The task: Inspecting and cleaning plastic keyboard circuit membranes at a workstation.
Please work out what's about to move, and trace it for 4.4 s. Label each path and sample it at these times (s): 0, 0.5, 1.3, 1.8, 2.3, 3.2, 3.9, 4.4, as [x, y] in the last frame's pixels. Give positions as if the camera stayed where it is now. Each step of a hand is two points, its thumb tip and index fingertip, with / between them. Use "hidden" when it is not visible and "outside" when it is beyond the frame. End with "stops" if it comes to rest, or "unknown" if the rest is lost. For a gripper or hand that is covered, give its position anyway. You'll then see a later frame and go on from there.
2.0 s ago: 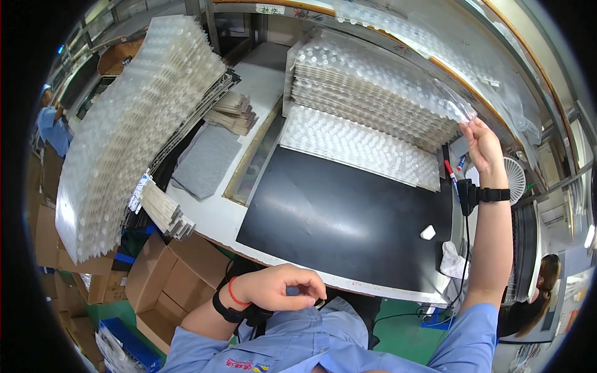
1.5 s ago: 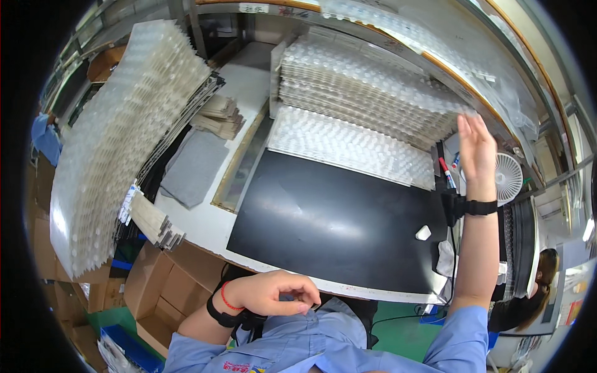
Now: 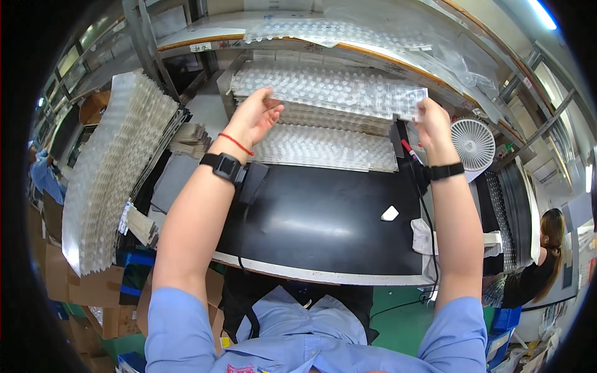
clear keyboard circuit membrane: [345, 94] [307, 193] [290, 244] [292, 242] [289, 237] [325, 95] [320, 78] [324, 83]
left hand: [267, 87]/[272, 93] [206, 158]/[212, 141] [199, 217]/[200, 200] [201, 216]/[206, 208] [187, 214]/[191, 199] [238, 79]/[242, 77] [260, 86]/[249, 64] [282, 107]/[278, 84]
right hand: [418, 99]/[414, 96] [398, 202]/[392, 186] [387, 254]/[396, 231] [389, 239]/[394, 222] [385, 257]/[394, 237] [417, 99]/[411, 96] [407, 81]/[406, 84] [442, 134]/[428, 150]

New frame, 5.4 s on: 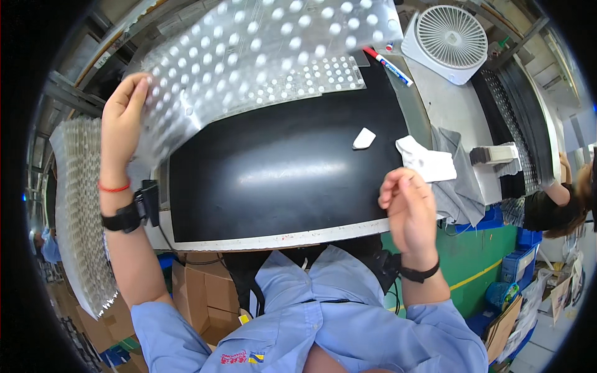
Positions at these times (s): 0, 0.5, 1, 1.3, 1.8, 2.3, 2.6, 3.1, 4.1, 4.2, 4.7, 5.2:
clear keyboard circuit membrane: [266, 51] [250, 159] [265, 165] [263, 164] [263, 164] [263, 164] [261, 181] [261, 187] [259, 186] [260, 184] [260, 193] [261, 195]
small white eraser: [364, 139] [364, 137] [412, 194] [451, 259] [467, 268] [439, 230] [396, 194] [385, 161] [386, 167] [386, 167] [385, 171] hidden
left hand: [145, 88]/[152, 86] [181, 152]/[184, 135] [289, 219]/[299, 175] [409, 280]/[444, 246] [427, 277]/[455, 243] [369, 249]/[378, 222] [328, 250]/[336, 226] [328, 291]/[331, 280] [294, 225]/[292, 178] [285, 214]/[297, 179] [283, 222]/[297, 203] [290, 229]/[301, 206]
right hand: [405, 177]/[390, 178] [380, 150]/[366, 126] [414, 210]/[413, 189] [442, 270]/[451, 250] [463, 276]/[462, 265] [435, 242]/[433, 221] [393, 206]/[400, 187] [340, 207]/[364, 168] [323, 235]/[323, 209] [321, 256]/[315, 233] [381, 181]/[389, 160] [347, 208]/[328, 189]

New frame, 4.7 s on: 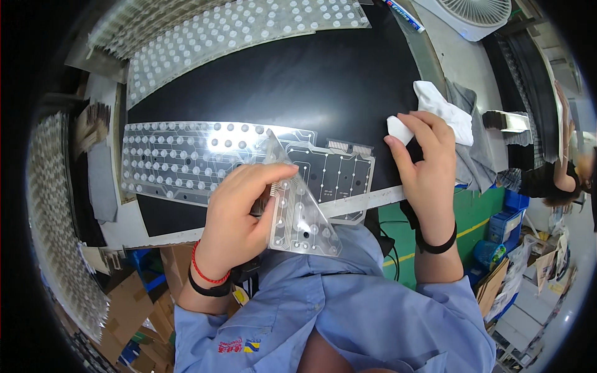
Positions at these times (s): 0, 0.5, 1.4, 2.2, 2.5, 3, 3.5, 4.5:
small white eraser: [399, 130] hidden hidden [383, 169] hidden hidden hidden [390, 85]
white wiping cloth: [446, 110] [446, 110] [446, 110] [446, 110] [446, 110] [446, 110] [446, 110] [428, 103]
left hand: [273, 198]/[290, 174] [283, 205]/[295, 176] [291, 210]/[298, 176] [294, 212]/[299, 179] [291, 212]/[298, 179] [286, 209]/[299, 178] [283, 212]/[292, 179] [295, 214]/[303, 181]
right hand: [392, 141]/[403, 116] [352, 174]/[329, 152] [377, 173]/[361, 155] [395, 183]/[380, 165] [392, 183]/[375, 167] [392, 186]/[377, 170] [377, 188]/[361, 176] [427, 111]/[432, 89]

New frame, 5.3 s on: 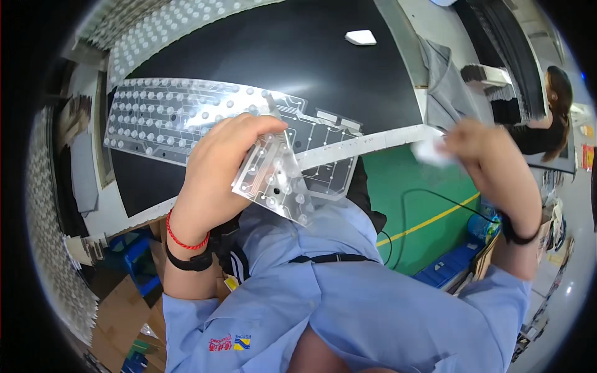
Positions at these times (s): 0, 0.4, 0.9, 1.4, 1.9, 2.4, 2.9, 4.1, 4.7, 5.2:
clear keyboard circuit membrane: [222, 117] [230, 115] [228, 117] [224, 130] outside outside outside hidden hidden hidden
clear keyboard circuit membrane: [196, 14] [196, 14] [196, 14] [196, 14] [196, 14] [196, 14] [196, 14] [196, 14] [204, 12] [182, 62]
white wiping cloth: [432, 149] [430, 159] [425, 93] [401, 58] stops
left hand: [271, 169]/[279, 130] [265, 167]/[275, 129] [264, 168]/[264, 129] [255, 166]/[248, 99] [216, 169]/[194, 153] [227, 153]/[209, 131] [238, 151]/[229, 128] [246, 157]/[243, 133] unknown
right hand: [456, 169]/[444, 168] [454, 159]/[433, 152] [438, 105]/[427, 93] [348, 174]/[339, 161] outside unknown

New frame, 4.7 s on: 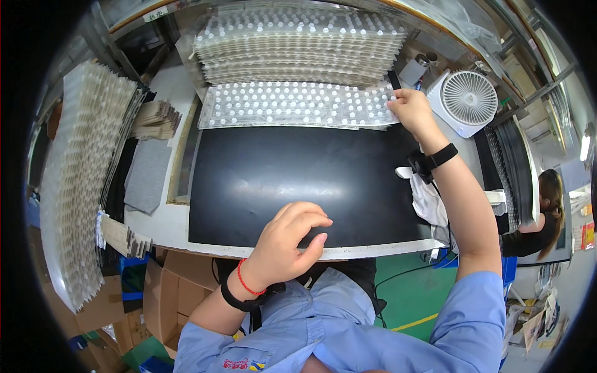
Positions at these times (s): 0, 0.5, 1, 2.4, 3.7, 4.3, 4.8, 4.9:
clear keyboard circuit membrane: [300, 105] [300, 157] [281, 220] [273, 218] stops
small white eraser: [403, 173] [403, 173] [403, 173] [403, 173] [372, 220] [372, 228] [388, 227] [388, 227]
right hand: [385, 104]/[388, 99] [402, 166]/[394, 156] [378, 238]/[373, 229] [410, 180]/[414, 158] [384, 235]/[377, 223] [387, 241]/[377, 229] [396, 240]/[388, 229] [383, 241]/[376, 230]

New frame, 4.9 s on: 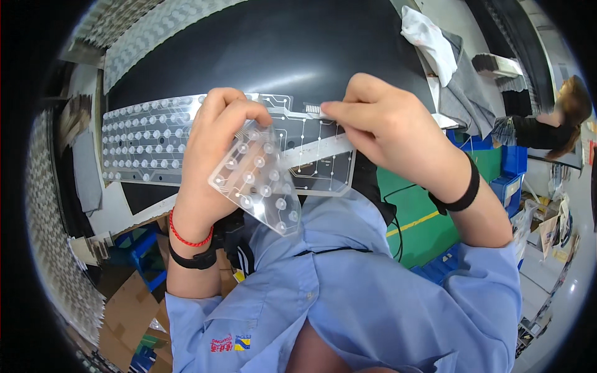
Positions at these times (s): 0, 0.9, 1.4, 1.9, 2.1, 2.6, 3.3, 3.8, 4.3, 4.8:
clear keyboard circuit membrane: [216, 140] [213, 142] [210, 141] [212, 138] [212, 139] [218, 138] [217, 145] [222, 140] [215, 141] [258, 77]
small white eraser: [364, 104] [368, 105] [368, 41] [375, 19] stops
white wiping cloth: [429, 44] [429, 44] [430, 38] [431, 32] [302, 77] [288, 91] [391, 217] [426, 119] [432, 41] [432, 41]
left hand: [271, 154]/[262, 125] [268, 152]/[265, 125] [274, 152]/[261, 126] [272, 151]/[263, 126] [268, 151]/[261, 127] [260, 147]/[262, 125] [258, 149]/[256, 124] [259, 148]/[258, 124] [244, 147]/[241, 88] [163, 238]/[151, 256]
right hand: [363, 127]/[346, 113] [378, 116]/[364, 106] [382, 45]/[369, 31] [436, 33]/[429, 18] [360, 89]/[336, 79] [343, 110]/[323, 101] [395, 188]/[389, 186] [439, 116]/[424, 107] [371, 169]/[361, 144] [406, 76]/[394, 81]

